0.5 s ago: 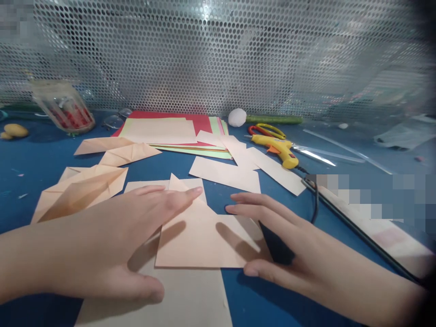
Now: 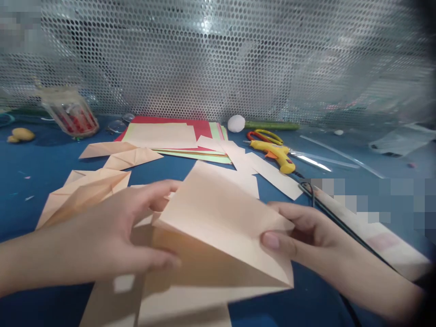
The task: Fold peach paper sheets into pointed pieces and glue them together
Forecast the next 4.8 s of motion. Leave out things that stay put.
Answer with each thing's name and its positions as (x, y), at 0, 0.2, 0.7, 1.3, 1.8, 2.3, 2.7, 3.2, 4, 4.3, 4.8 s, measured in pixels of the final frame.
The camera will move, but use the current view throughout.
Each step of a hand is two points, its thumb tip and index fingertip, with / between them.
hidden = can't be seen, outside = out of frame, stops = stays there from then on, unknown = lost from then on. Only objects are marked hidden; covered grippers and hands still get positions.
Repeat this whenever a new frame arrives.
creased peach paper sheet: (215, 245) (201, 266) (202, 285) (203, 284) (204, 284) (205, 285) (205, 286) (197, 283) (193, 278) (189, 275) (186, 270)
peach paper strip: hidden hidden hidden hidden hidden hidden (242, 277) (244, 277) (244, 262) (245, 262) (249, 261)
right hand: (254, 239)/(246, 242) (297, 280)/(230, 236) (233, 237)/(224, 232) (243, 241)/(218, 242) (242, 246)/(218, 250) (243, 248)/(217, 249) (246, 247)/(222, 252) (247, 245)/(225, 251) (251, 239)/(229, 246) (246, 242)/(226, 251) (248, 242)/(228, 251)

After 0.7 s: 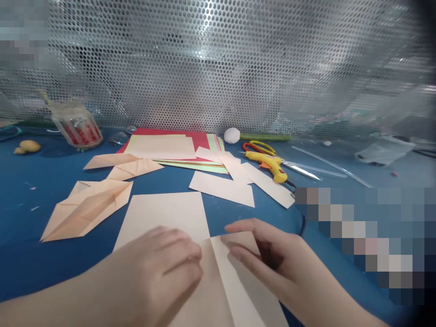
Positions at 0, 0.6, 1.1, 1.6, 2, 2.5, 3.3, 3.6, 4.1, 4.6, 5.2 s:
creased peach paper sheet: (203, 291) (204, 291) (204, 291) (206, 292) (205, 293) (198, 291) (194, 285) (190, 283) (187, 278) (188, 273) (184, 269)
peach paper strip: hidden hidden hidden hidden (240, 284) (242, 283) (241, 269) (243, 269) (247, 268) (249, 262) (248, 254)
left hand: (184, 270)/(202, 280) (213, 295)/(227, 246) (194, 285)/(211, 254) (198, 290)/(217, 259) (200, 287)/(218, 268) (210, 295)/(226, 251) (207, 324)/(218, 251) (192, 297)/(219, 255) (200, 309)/(225, 269) (203, 311)/(227, 269) (200, 286)/(225, 262)
right hand: (231, 244)/(223, 240) (241, 248)/(217, 250) (240, 254)/(217, 258) (241, 255)/(216, 257) (243, 255)/(221, 260) (244, 253)/(224, 259) (248, 247)/(227, 253) (243, 250)/(225, 259) (245, 249)/(227, 259) (249, 249)/(229, 253) (246, 249)/(229, 260)

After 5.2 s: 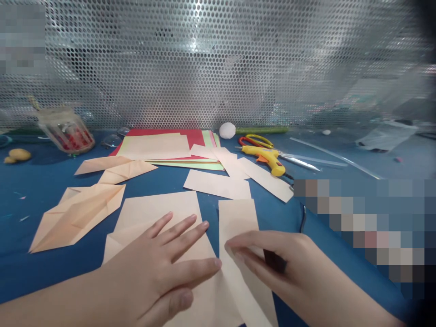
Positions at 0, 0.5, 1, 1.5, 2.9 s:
creased peach paper sheet: (177, 274) (174, 265) (173, 264) (171, 263) (159, 257)
peach paper strip: (244, 254) (236, 238) (237, 235) stops
left hand: (194, 291)/(220, 264) (196, 309)/(219, 257) (183, 289)/(220, 263) (179, 297)/(221, 275) (197, 306)/(223, 292)
right hand: (241, 249)/(225, 262) (240, 260)/(220, 257) (240, 258)/(227, 282) (244, 258)/(227, 273) (244, 267)/(210, 258)

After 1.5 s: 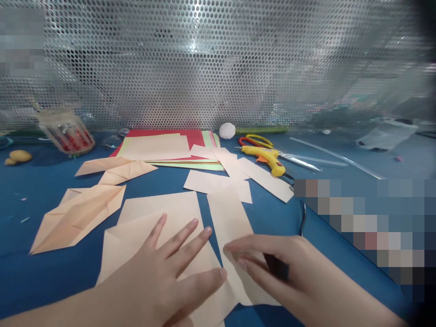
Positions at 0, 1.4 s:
creased peach paper sheet: (172, 263) (160, 258)
left hand: (180, 298)/(222, 275) (198, 306)/(224, 292)
right hand: (244, 259)/(228, 274) (244, 268)/(210, 258)

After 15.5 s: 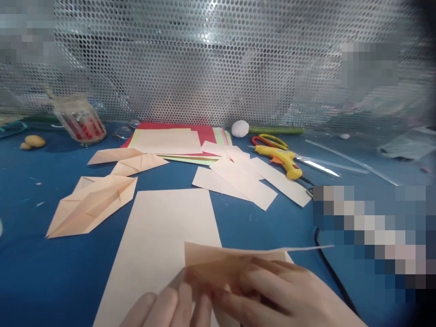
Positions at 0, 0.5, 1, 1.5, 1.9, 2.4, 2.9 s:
creased peach paper sheet: (228, 277) (231, 277) (234, 278) (234, 283) (228, 293) (230, 294) (230, 296)

